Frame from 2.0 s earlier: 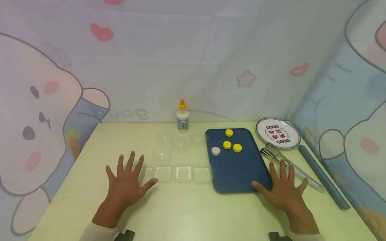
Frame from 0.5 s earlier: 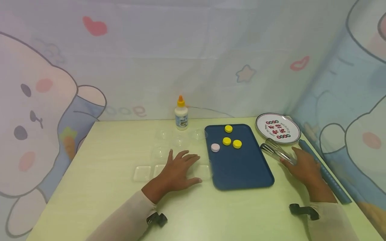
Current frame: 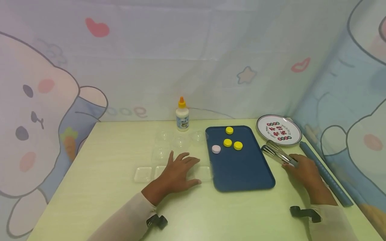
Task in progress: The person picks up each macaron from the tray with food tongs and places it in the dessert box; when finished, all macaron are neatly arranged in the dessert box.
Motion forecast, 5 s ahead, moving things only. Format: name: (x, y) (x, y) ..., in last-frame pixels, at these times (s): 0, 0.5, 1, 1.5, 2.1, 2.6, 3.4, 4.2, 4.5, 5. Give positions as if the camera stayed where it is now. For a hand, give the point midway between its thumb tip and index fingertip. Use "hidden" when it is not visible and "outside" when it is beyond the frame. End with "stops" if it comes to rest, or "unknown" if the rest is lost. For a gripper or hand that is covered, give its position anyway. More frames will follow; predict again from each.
metal food tongs: (293, 163) (294, 161) (286, 155) (273, 154) (267, 154) (266, 154) (262, 155) (243, 168) (238, 171) (234, 171)
yellow macaron: (238, 145) (238, 145) (238, 145) (238, 145) (238, 145) (238, 145) (234, 145) (213, 162) (207, 167) (204, 169)
right hand: (278, 159) (279, 156) (271, 149) (259, 147) (253, 149) (251, 150) (249, 150) (230, 163) (225, 166) (221, 168)

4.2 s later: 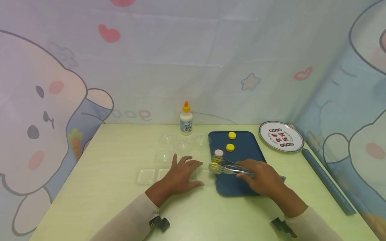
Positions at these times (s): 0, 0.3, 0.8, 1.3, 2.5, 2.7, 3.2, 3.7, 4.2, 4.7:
metal food tongs: (246, 172) (241, 175) (237, 175) (236, 175) (242, 169) (246, 166) (255, 156) (254, 158) stops
yellow macaron: (215, 165) (210, 171) (207, 172) (206, 174) stops
right hand: (233, 167) (228, 170) (224, 172) (223, 172) (228, 164) (233, 160) (243, 151) (244, 151) (244, 154) (243, 154)

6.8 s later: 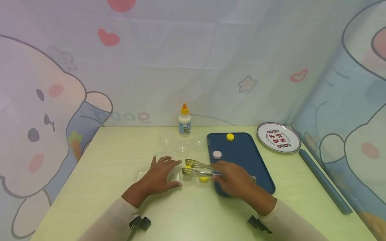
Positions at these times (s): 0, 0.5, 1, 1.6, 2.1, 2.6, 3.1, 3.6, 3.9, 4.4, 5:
metal food tongs: (218, 173) (215, 174) (212, 175) (213, 175) (218, 169) (229, 165) (240, 156) (250, 146) stops
yellow macaron: (189, 169) (186, 171) (183, 173) (183, 176) stops
left hand: (181, 169) (181, 169) (181, 169) (181, 169) (173, 168) (163, 168) (160, 171) stops
right hand: (208, 168) (204, 170) (202, 171) (203, 171) (207, 166) (216, 161) (228, 151) (239, 142) (241, 141) stops

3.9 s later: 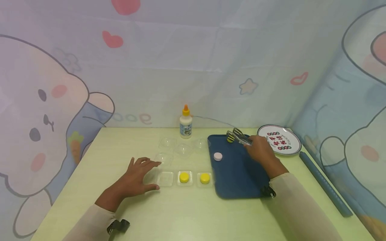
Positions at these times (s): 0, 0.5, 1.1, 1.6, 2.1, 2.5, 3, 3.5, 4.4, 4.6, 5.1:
metal food tongs: (252, 145) (251, 146) (251, 146) (252, 147) (246, 149) (234, 156) (216, 164) (201, 170) (191, 173) stops
yellow macaron: (231, 139) (231, 139) (232, 138) (231, 138) (221, 139) (206, 146) (187, 158) (171, 166) (164, 174) (164, 174) (164, 177)
right hand: (241, 143) (242, 142) (242, 141) (242, 143) (234, 145) (221, 152) (205, 161) (192, 166) (183, 172) stops

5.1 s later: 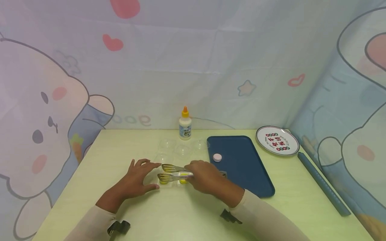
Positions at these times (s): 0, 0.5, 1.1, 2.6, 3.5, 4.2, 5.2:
metal food tongs: (192, 174) (204, 169) (227, 162) (243, 164) (237, 162) (209, 167) (173, 173)
pink macaron: (217, 157) (217, 157) hidden (218, 157) (212, 152) (182, 159) (146, 171)
left hand: (160, 172) (153, 172) (146, 172) (144, 170) unknown
right hand: (184, 171) (195, 165) (215, 158) (232, 159) (225, 157) (200, 162) (167, 170)

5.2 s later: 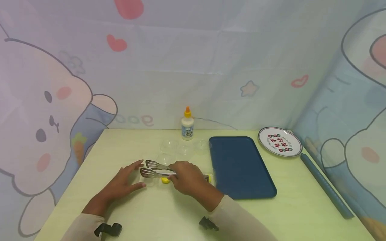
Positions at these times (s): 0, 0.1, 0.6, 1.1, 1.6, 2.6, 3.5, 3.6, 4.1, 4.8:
metal food tongs: (175, 173) (174, 174) (170, 175) (169, 175) (176, 172) (220, 159) (267, 165) (273, 166) (285, 169) (293, 172)
right hand: (169, 170) (167, 171) (166, 174) (166, 174) (170, 169) (211, 155) (255, 159) (259, 159) (271, 161) (280, 163)

